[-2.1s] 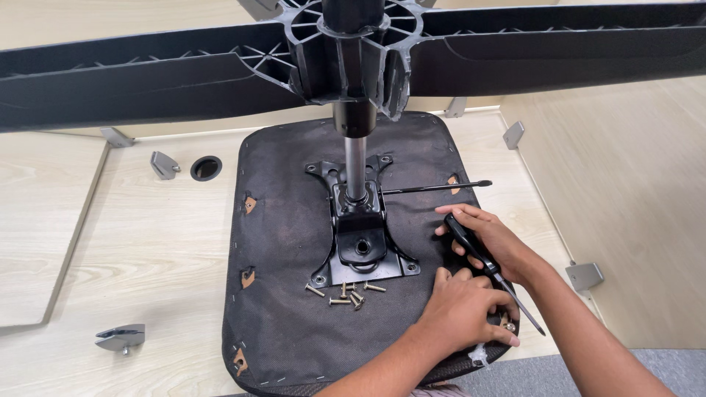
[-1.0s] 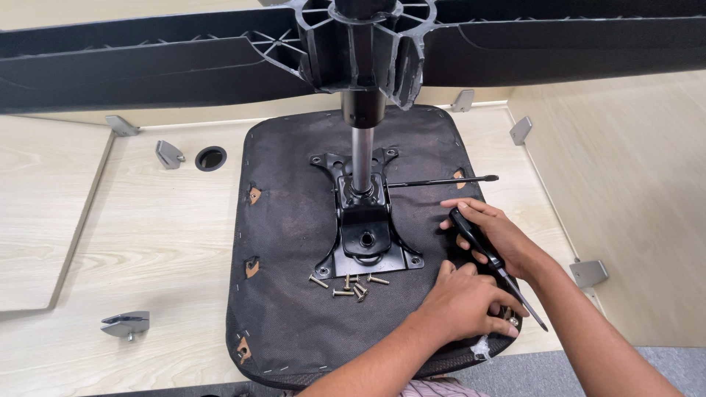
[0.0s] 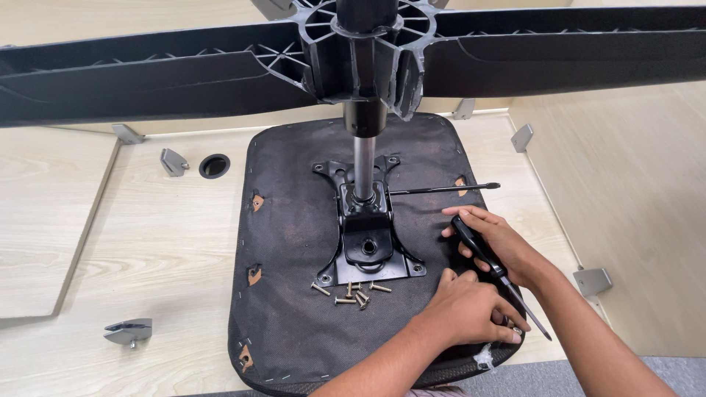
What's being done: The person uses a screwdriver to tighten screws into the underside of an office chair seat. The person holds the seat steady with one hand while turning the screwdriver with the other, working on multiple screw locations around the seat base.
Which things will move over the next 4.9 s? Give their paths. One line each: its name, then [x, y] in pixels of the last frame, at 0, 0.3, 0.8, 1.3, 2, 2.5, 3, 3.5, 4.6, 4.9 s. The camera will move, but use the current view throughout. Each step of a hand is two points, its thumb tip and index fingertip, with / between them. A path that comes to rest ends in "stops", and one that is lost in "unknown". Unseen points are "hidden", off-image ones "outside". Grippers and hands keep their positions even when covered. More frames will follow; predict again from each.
left hand: [518, 345]/[523, 331] [520, 346]/[507, 329] [529, 348]/[509, 327] [526, 348]/[503, 332] [531, 344]/[510, 329] [511, 338]/[515, 327] [518, 345]/[520, 329] [525, 346]/[508, 327] [526, 347]/[512, 332] [522, 347]/[519, 333]

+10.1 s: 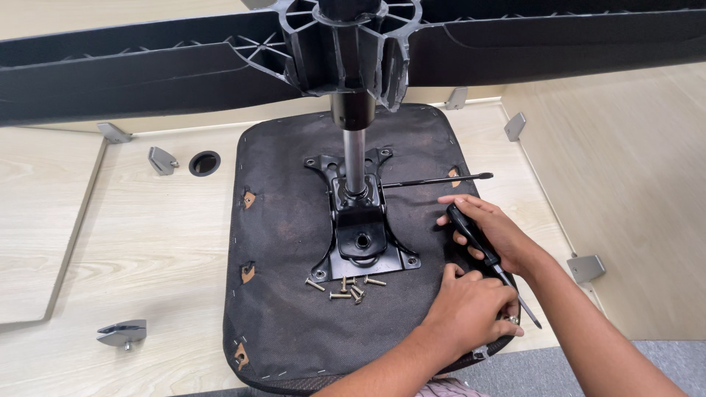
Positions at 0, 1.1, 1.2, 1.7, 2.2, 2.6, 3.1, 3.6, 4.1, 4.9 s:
left hand: [522, 337]/[506, 318] [521, 335]/[510, 319] [525, 336]/[509, 318] [522, 334]/[517, 321] [533, 341]/[504, 318] [523, 335]/[525, 324] [531, 339]/[509, 319] [534, 348]/[513, 318] [525, 336]/[519, 323] [520, 334]/[522, 324]

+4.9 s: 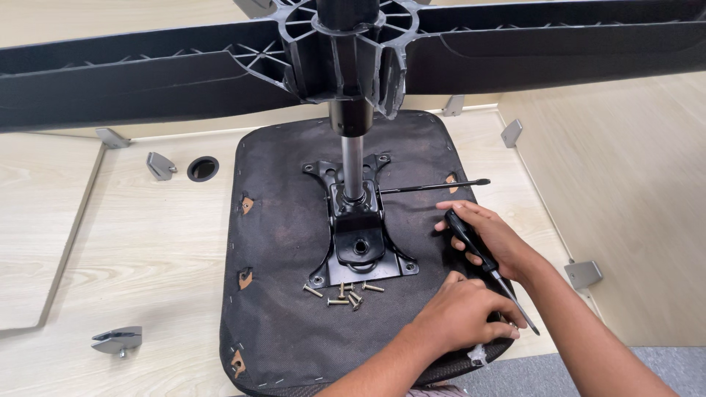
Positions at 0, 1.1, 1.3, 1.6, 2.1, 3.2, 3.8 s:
left hand: [517, 339]/[519, 329] [518, 338]/[516, 326] [523, 340]/[509, 323] [526, 342]/[509, 323] [518, 335]/[510, 323] [370, 290]/[369, 279] [362, 301]/[360, 291]

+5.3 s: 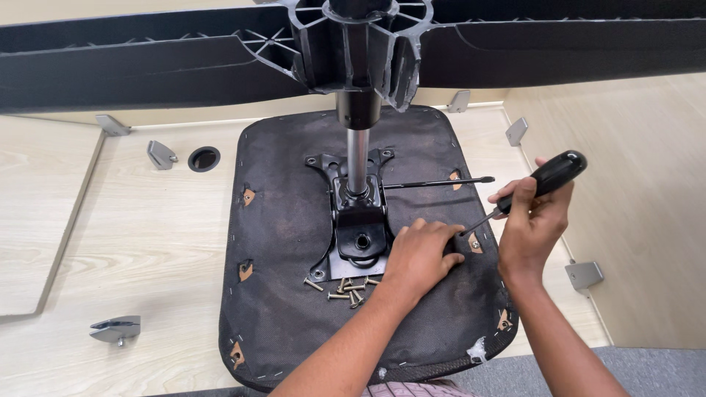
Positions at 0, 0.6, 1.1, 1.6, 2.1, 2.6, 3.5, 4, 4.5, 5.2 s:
left hand: [462, 260]/[461, 228] [470, 266]/[473, 243] stops
right hand: [523, 176]/[534, 162] [527, 180]/[536, 172] [511, 195]/[566, 167] [512, 193]/[555, 164] [538, 180]/[562, 166] [537, 180]/[554, 161] [528, 167]/[555, 152] [527, 173]/[552, 153] [534, 179]/[555, 156] [513, 183]/[547, 161]

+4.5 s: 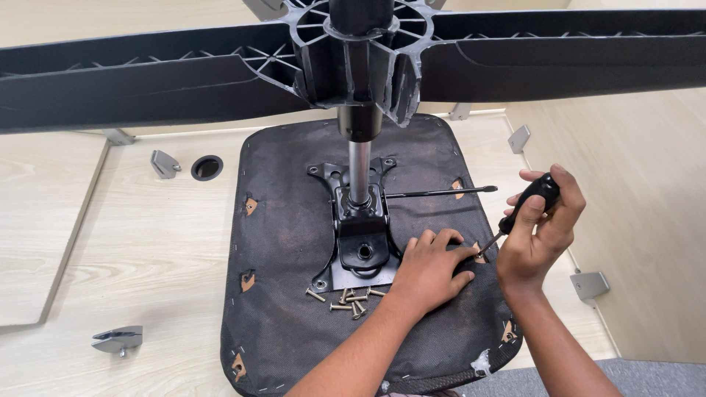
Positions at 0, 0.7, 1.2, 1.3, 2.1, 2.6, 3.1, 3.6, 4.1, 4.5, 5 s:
left hand: [471, 278]/[475, 252] [471, 278]/[474, 253] [471, 279]/[474, 255] [471, 279]/[474, 254] [470, 277]/[473, 252] [469, 276]/[473, 251] [469, 278]/[470, 249] [472, 279]/[463, 242] [470, 275]/[458, 236] stops
right hand: [535, 189]/[556, 166] [513, 193]/[548, 170] [526, 190]/[558, 164] [514, 191]/[551, 169] [529, 190]/[557, 162] [538, 190]/[565, 159] [527, 187]/[566, 162] [527, 187]/[561, 174] [544, 189]/[581, 156] [532, 185]/[567, 167] [531, 187]/[557, 170]

